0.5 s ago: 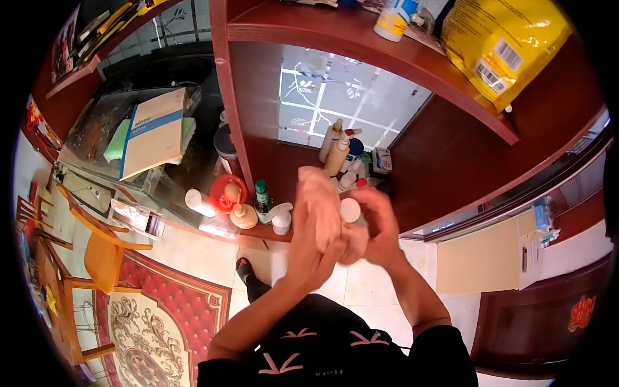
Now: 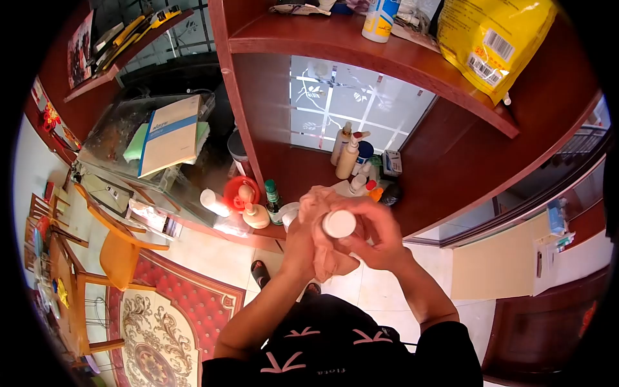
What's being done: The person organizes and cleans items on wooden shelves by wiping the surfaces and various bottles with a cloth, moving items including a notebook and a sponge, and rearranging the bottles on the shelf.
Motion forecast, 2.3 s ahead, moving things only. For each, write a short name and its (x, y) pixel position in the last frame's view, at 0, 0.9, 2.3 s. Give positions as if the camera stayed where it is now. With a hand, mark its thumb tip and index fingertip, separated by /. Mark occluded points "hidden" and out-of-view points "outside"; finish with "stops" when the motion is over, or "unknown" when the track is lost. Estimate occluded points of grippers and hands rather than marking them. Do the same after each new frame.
pink cleaning cloth: (323, 235) (331, 226) (311, 270)
small bottle with white cap: (339, 224) (348, 215) (321, 221)
left hand: (317, 203)/(328, 197) (329, 228)/(333, 208) (295, 261)/(309, 260)
right hand: (341, 241)/(346, 206) (346, 231)/(347, 200) (323, 200)/(333, 178)

